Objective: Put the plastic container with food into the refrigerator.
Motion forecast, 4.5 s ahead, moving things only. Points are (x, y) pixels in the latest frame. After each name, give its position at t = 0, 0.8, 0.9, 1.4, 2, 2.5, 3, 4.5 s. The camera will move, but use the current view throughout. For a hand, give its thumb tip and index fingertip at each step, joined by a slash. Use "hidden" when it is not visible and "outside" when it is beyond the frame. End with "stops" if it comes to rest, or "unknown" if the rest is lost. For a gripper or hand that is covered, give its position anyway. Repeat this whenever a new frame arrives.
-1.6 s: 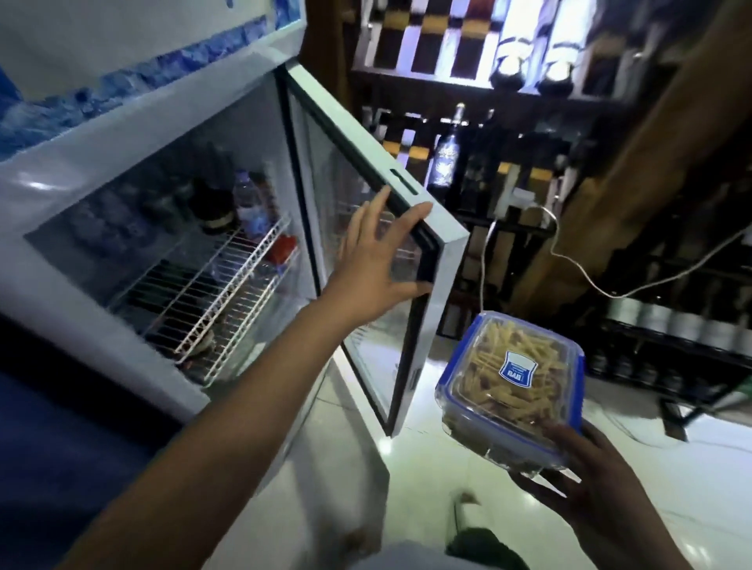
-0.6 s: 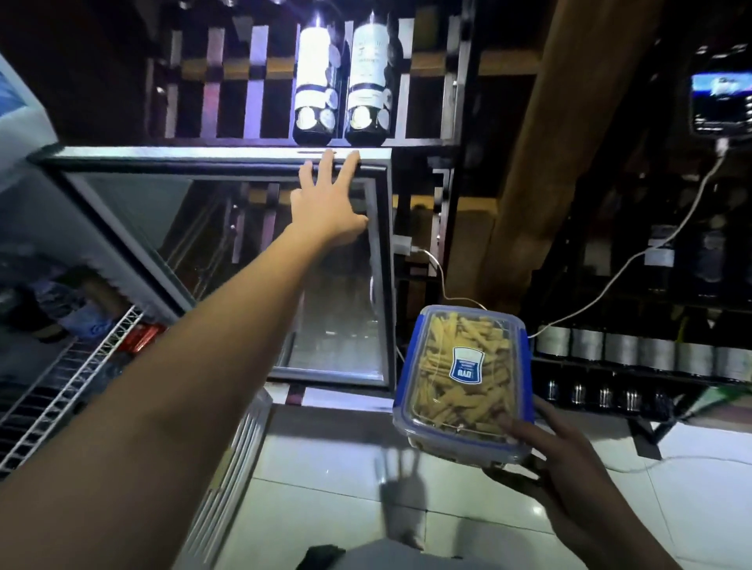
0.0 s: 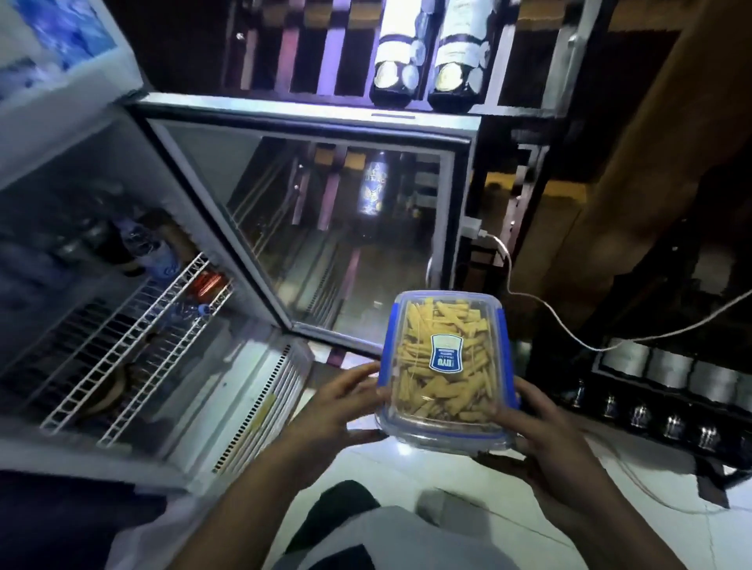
blue-clipped clear container of yellow food strips: (447, 369) (126, 346) (116, 339) (109, 318) (98, 301) (102, 298) stops
left hand: (394, 396)/(397, 367) (94, 393)/(101, 382) (89, 383)/(96, 374) (93, 344)/(93, 341) (105, 316)/(91, 304) (136, 338)/(106, 318) (144, 342)/(107, 331) unknown
right hand: (487, 408)/(490, 372) (138, 337)/(146, 307) (121, 336)/(126, 306) (144, 323)/(122, 299) (146, 311)/(118, 301) (160, 313)/(125, 296) (164, 324)/(135, 305) unknown

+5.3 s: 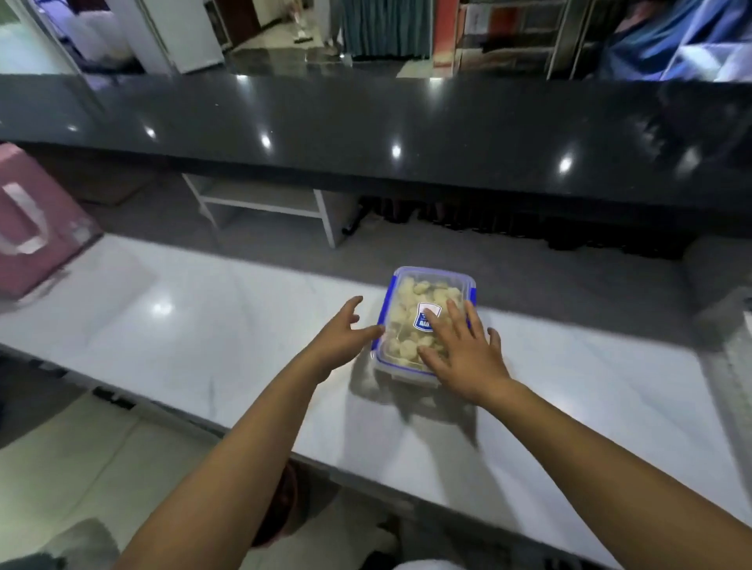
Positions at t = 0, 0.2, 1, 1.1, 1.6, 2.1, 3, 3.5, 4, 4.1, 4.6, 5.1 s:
blue-clipped clear container of round pale food pieces: (425, 323) (414, 319) (439, 448) (480, 491) outside hidden hidden hidden hidden hidden hidden hidden
left hand: (385, 325)/(363, 297) (389, 323)/(387, 303) (399, 443)/(419, 401) (427, 467)/(453, 433) outside unknown
right hand: (421, 347)/(428, 309) (425, 348)/(429, 316) (475, 499)/(490, 475) (510, 560)/(528, 527) outside unknown

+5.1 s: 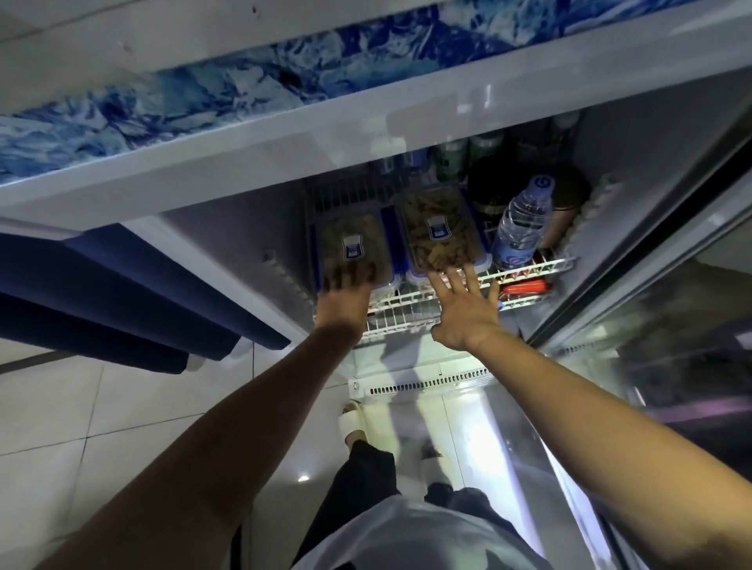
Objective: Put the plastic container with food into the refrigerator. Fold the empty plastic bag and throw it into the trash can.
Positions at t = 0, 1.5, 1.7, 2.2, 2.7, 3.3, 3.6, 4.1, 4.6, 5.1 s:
blue-clipped clear container of round pale food pieces: (354, 253) (358, 277) (358, 277) (358, 277) (358, 277) hidden hidden hidden hidden hidden
glass refrigerator door: (676, 353) (676, 353) (676, 353) hidden outside (333, 438) (350, 378) (415, 395) (415, 395) hidden

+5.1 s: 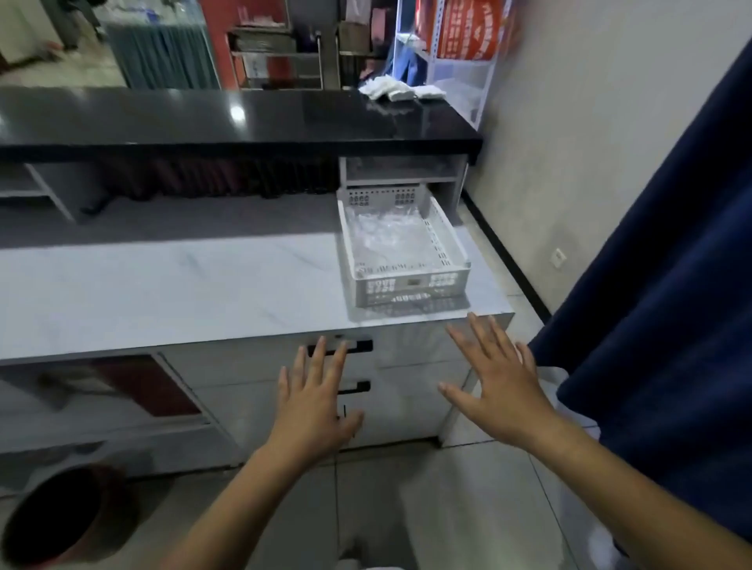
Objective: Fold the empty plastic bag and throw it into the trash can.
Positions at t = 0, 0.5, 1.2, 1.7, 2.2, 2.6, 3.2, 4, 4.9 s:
clear plastic bag: (390, 235) (390, 235) (390, 235) (384, 234) (247, 215) (211, 291) (232, 300) (239, 294) (282, 284)
clear plastic bag: hidden hidden hidden hidden (339, 206) (339, 206) (339, 206) (339, 206) (383, 232)
left hand: (363, 404)/(342, 337) (309, 338)/(287, 290) (355, 209)/(363, 182) (364, 196)/(379, 191) (214, 230)/(209, 209) (170, 301)/(145, 283) (196, 292)/(172, 283) (211, 281)/(189, 270) (372, 217)/(382, 205)
right hand: (444, 381)/(452, 319) (385, 286)/(395, 249) (374, 256)/(384, 236) (377, 245)/(388, 230) (250, 211)/(259, 193) (210, 295)/(215, 273) (236, 280)/(243, 257) (246, 284)/(257, 261) (387, 248)/(401, 249)

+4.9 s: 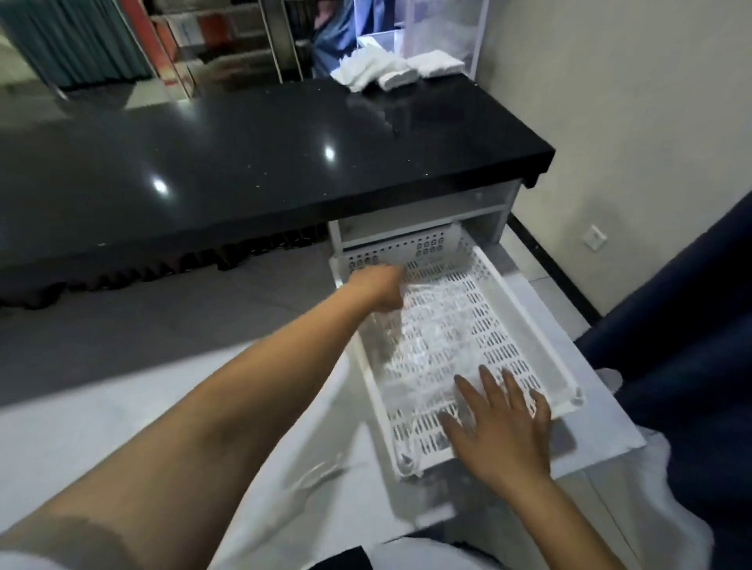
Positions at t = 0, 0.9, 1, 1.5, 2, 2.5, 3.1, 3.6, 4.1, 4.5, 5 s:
clear plastic bag: (423, 341) (181, 469) (157, 503) (139, 522) (161, 510) (133, 525) (168, 510) (151, 525) (168, 520) (174, 526) (185, 559)
left hand: (394, 300)/(403, 270) (167, 523)/(158, 477) (151, 543)/(141, 501) outside/(59, 537) (160, 487)/(127, 465) (136, 495)/(108, 463) (150, 489)/(118, 467) (163, 463)/(162, 419) (167, 472)/(165, 453) (169, 525)/(197, 492) outside/(165, 504)
right hand: (451, 410)/(458, 367) (207, 442)/(214, 377) (181, 476)/(189, 412) (151, 523)/(161, 456) (188, 482)/(187, 434) (161, 477)/(158, 427) (211, 454)/(218, 406) (189, 550)/(191, 481) (216, 568)/(228, 531) (180, 568)/(177, 539) (231, 551)/(224, 503)

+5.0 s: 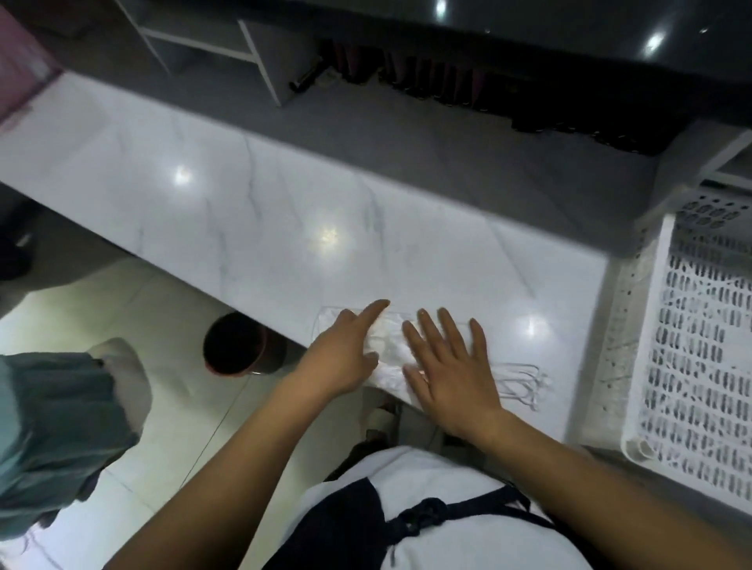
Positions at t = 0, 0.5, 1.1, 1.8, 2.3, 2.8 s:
clear plastic bag: (394, 350) (413, 353) (386, 391) (109, 415) (123, 377) (204, 340)
left hand: (375, 350)/(387, 300) (397, 373)/(402, 335) (374, 417)/(372, 401) (99, 420)/(107, 400) (117, 385)/(123, 377) (167, 420)/(166, 416)
right hand: (409, 368)/(414, 331) (424, 371)/(423, 315) (394, 369)/(395, 367) (122, 426)/(116, 405) (111, 395)/(127, 378) (198, 361)/(212, 346)

